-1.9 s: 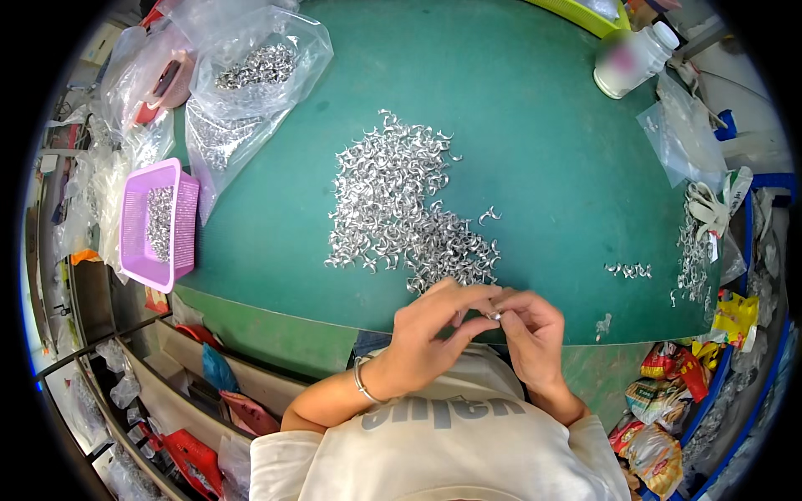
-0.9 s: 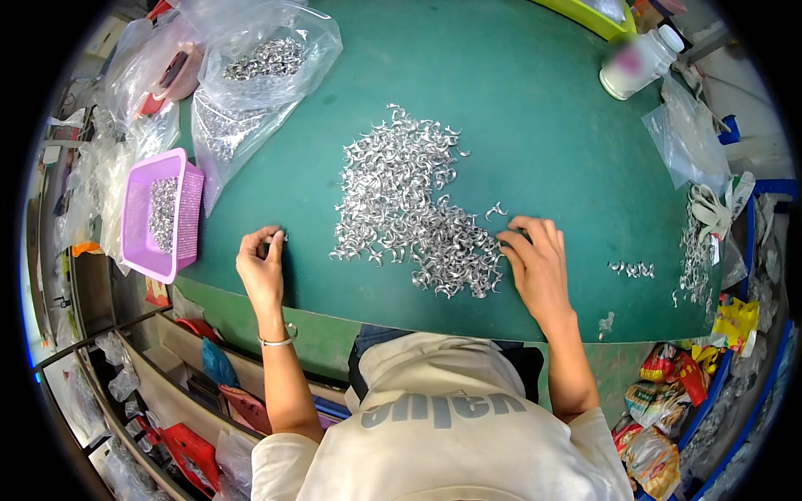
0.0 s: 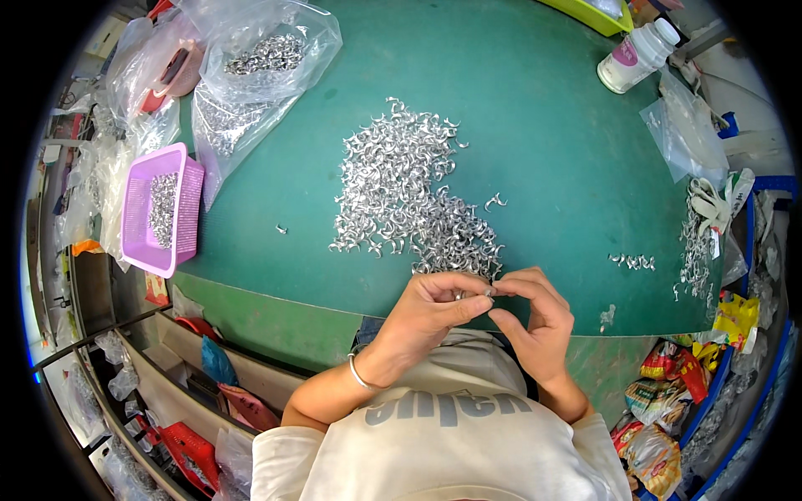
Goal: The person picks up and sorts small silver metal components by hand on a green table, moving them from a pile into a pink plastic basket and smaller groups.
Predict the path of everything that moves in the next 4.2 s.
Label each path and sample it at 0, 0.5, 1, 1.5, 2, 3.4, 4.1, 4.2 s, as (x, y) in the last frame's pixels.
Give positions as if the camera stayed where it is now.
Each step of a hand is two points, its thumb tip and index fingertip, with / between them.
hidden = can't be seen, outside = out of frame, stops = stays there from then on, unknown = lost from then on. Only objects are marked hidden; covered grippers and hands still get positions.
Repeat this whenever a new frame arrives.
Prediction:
small curved silver piece: (491, 292) (494, 307) (499, 320) (271, 229) stops
small curved silver piece: hidden hidden hidden hidden (502, 270) (464, 310) hidden hidden
small curved silver piece: hidden hidden hidden hidden hidden (498, 268) (498, 309) (498, 310)
handful of silver pieces: hidden (453, 304) (458, 312) (263, 240) (429, 294) (459, 313) stops
left hand: (483, 298)/(491, 289) (482, 309)/(485, 296) (487, 325)/(493, 307) (274, 229)/(268, 227) (456, 301)/(461, 271) (458, 299)/(460, 308) (485, 316)/(489, 302) (486, 316)/(489, 302)
right hand: (491, 310)/(498, 289) (496, 312)/(508, 301) (501, 326)/(513, 314) (513, 260)/(510, 240) (511, 276)/(512, 269) (509, 267)/(515, 260) (498, 315)/(505, 301) (498, 316)/(506, 302)

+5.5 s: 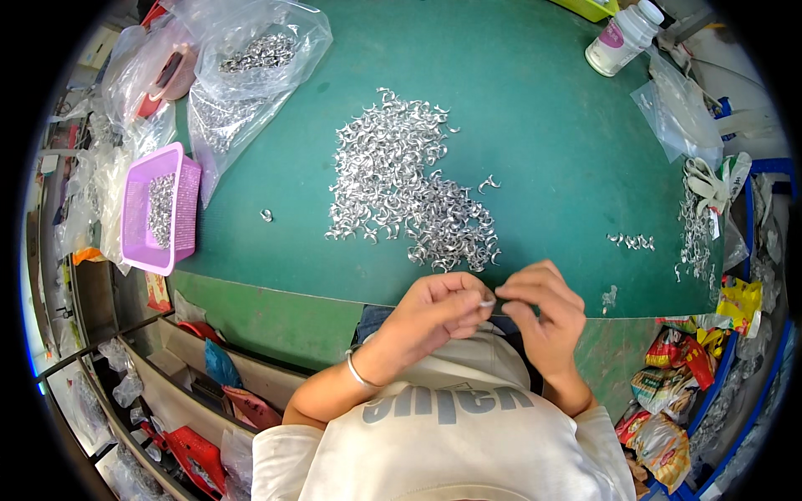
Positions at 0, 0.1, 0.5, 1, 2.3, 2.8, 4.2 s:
small curved silver piece: (486, 303) (469, 301) (451, 288) hidden hidden hidden hidden
small curved silver piece: hidden (494, 257) (497, 254) (509, 261) (485, 302) hidden hidden
handful of silver pieces: (458, 306) (459, 307) (451, 290) (451, 286) hidden hidden (447, 284)
left hand: (474, 300)/(480, 301) (463, 291)/(467, 297) (458, 289)/(468, 277) (475, 289)/(482, 273) (473, 297)/(479, 306) (465, 278)/(477, 276) (471, 285)/(478, 272)
right hand: (502, 298)/(509, 286) (518, 274)/(522, 261) (510, 256)/(510, 249) (511, 272)/(516, 264) (509, 290)/(506, 279) (509, 255)/(511, 247) (504, 282)/(509, 272)

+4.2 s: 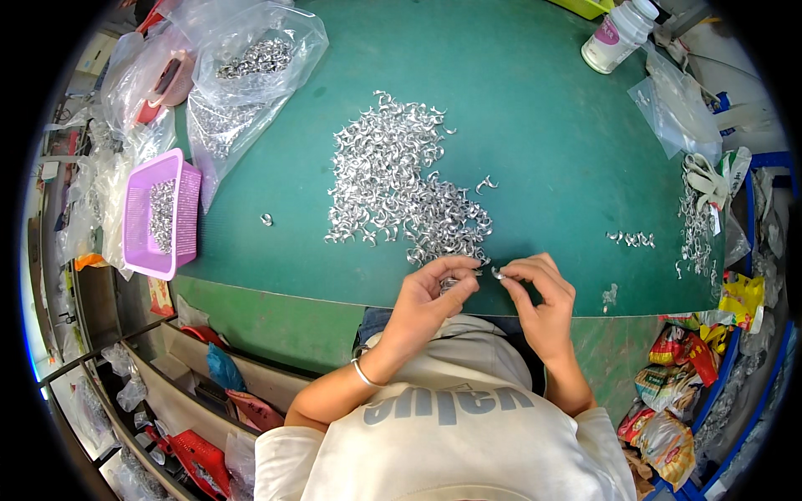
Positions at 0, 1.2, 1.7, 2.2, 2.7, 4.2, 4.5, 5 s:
small curved silver piece: hidden (485, 262) (491, 272) (494, 286) (496, 293) (258, 211) stops
handful of silver pieces: (447, 284) (448, 303) (456, 286) (453, 289) (452, 288) (417, 275) (448, 278) (453, 269)
left hand: (471, 286)/(478, 272) (458, 283)/(469, 293) (485, 281)/(488, 270) (481, 284)/(488, 280) (486, 290)/(494, 274) (447, 270)/(447, 249) (479, 279)/(480, 267) (477, 267)/(481, 264)
right hand: (504, 282)/(509, 271) (495, 270)/(500, 259) (502, 275)/(507, 266) (499, 288)/(501, 277) (503, 283)/(490, 281) (502, 270)/(503, 262) (497, 279)/(499, 269) (490, 271)/(496, 255)

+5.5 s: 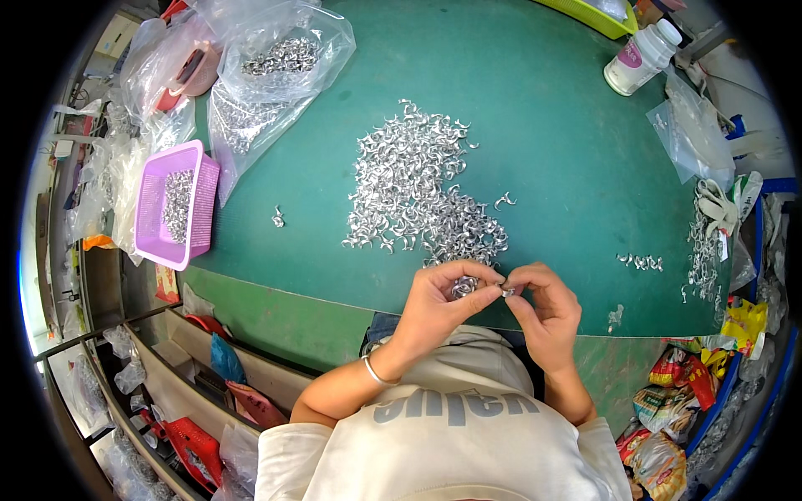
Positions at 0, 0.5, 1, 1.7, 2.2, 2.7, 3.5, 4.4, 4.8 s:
small curved silver piece: (509, 292) (524, 297) (530, 299) (518, 308) (513, 309) hidden hidden hidden hidden
small curved silver piece: hidden hidden hidden hidden hidden (491, 288) (502, 312) hidden hidden
handful of silver pieces: (462, 287) (467, 295) (471, 303) (467, 305) (464, 307) (441, 302) (454, 307) (459, 298) (463, 316)
left hand: (493, 288)/(495, 281) (484, 283)/(499, 290) (481, 277)/(493, 286) (501, 318)/(502, 302) (498, 316)/(502, 305) (447, 281)/(460, 288) (490, 314)/(493, 304) (489, 303)/(492, 293) (476, 299)/(481, 308)
right hand: (506, 297)/(511, 279) (519, 302)/(515, 286) (536, 298)/(524, 291) (505, 317)/(513, 307) (501, 318)/(515, 301) (505, 294)/(514, 278) (503, 319)/(507, 308) (504, 303)/(507, 294) (514, 278)/(517, 266)

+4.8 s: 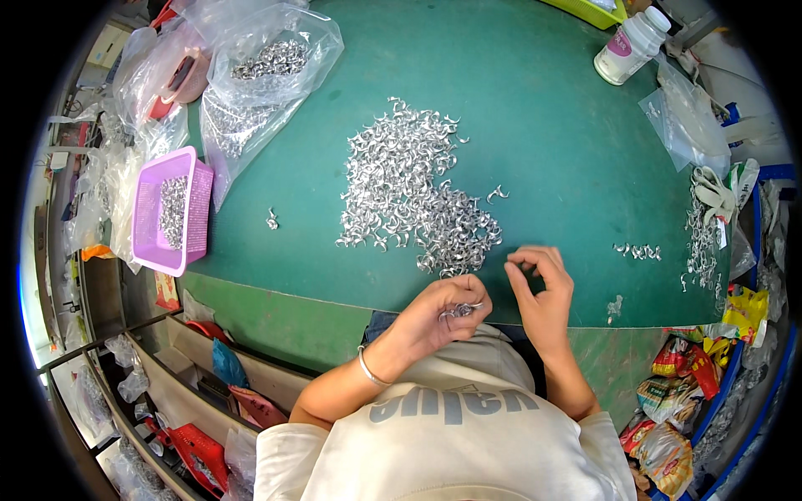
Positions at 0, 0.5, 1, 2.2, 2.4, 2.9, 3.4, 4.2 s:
small curved silver piece: hidden (507, 248) (505, 288) hidden hidden hidden hidden hidden
small curved silver piece: hidden hidden hidden (514, 243) (517, 247) (508, 257) (512, 258) (505, 289)
small curved silver piece: hidden hidden hidden (514, 243) (517, 247) (508, 259) (513, 260) (506, 291)
small curved silver piece: hidden hidden hidden (514, 243) (517, 247) (511, 253) (520, 260) (525, 256)
handful of silver pieces: (459, 311) (455, 301) (451, 292) (457, 302) (470, 294) (451, 321) (453, 312) (456, 295)
left hand: (472, 293)/(477, 303) (470, 279)/(484, 293) (491, 291)/(492, 285) (465, 284)/(484, 285) (476, 288)/(494, 281) (476, 277)/(490, 294) (481, 281)/(493, 299) (496, 297)/(499, 283)
right hand: (510, 272)/(513, 259) (512, 256)/(513, 247) (513, 291)/(505, 281) (519, 252)/(523, 243) (528, 254)/(530, 246) (517, 265)/(521, 250) (520, 265)/(525, 254) (512, 292)/(502, 283)

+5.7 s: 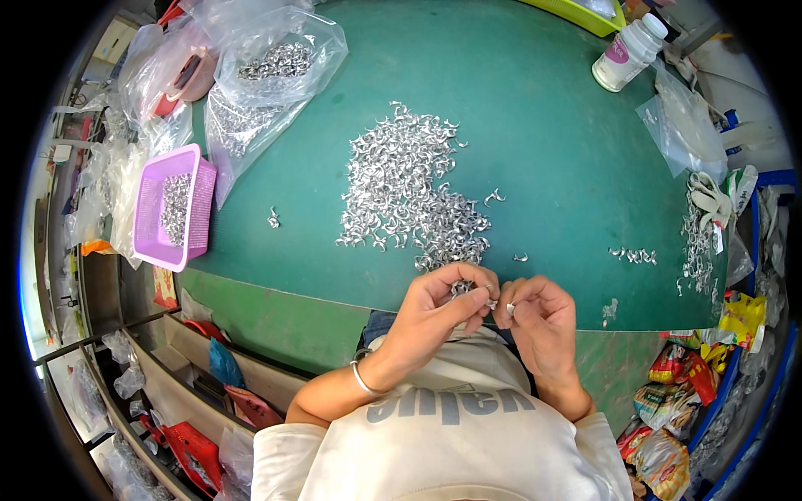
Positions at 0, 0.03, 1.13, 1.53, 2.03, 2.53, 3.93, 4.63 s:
small curved silver piece: (510, 308) (510, 307) (487, 295) hidden hidden hidden hidden hidden
small curved silver piece: (520, 258) (520, 258) (520, 258) (517, 257) (503, 294) (501, 298) hidden hidden
handful of silver pieces: (461, 288) (461, 287) (462, 309) (459, 304) (464, 290) (457, 301) hidden hidden
left hand: (479, 292)/(488, 285) (479, 289)/(489, 282) (474, 281)/(482, 294) (468, 268)/(479, 294) (491, 291)/(499, 292) (493, 307)/(493, 300) (458, 295)/(460, 292) (397, 233)/(400, 223)
right hand: (512, 309)/(513, 303) (512, 309)/(515, 301) (532, 278)/(534, 262) (523, 267)/(527, 256) (501, 301)/(503, 289) (508, 300)/(501, 295) (448, 281)/(440, 233) (474, 208)/(474, 188)

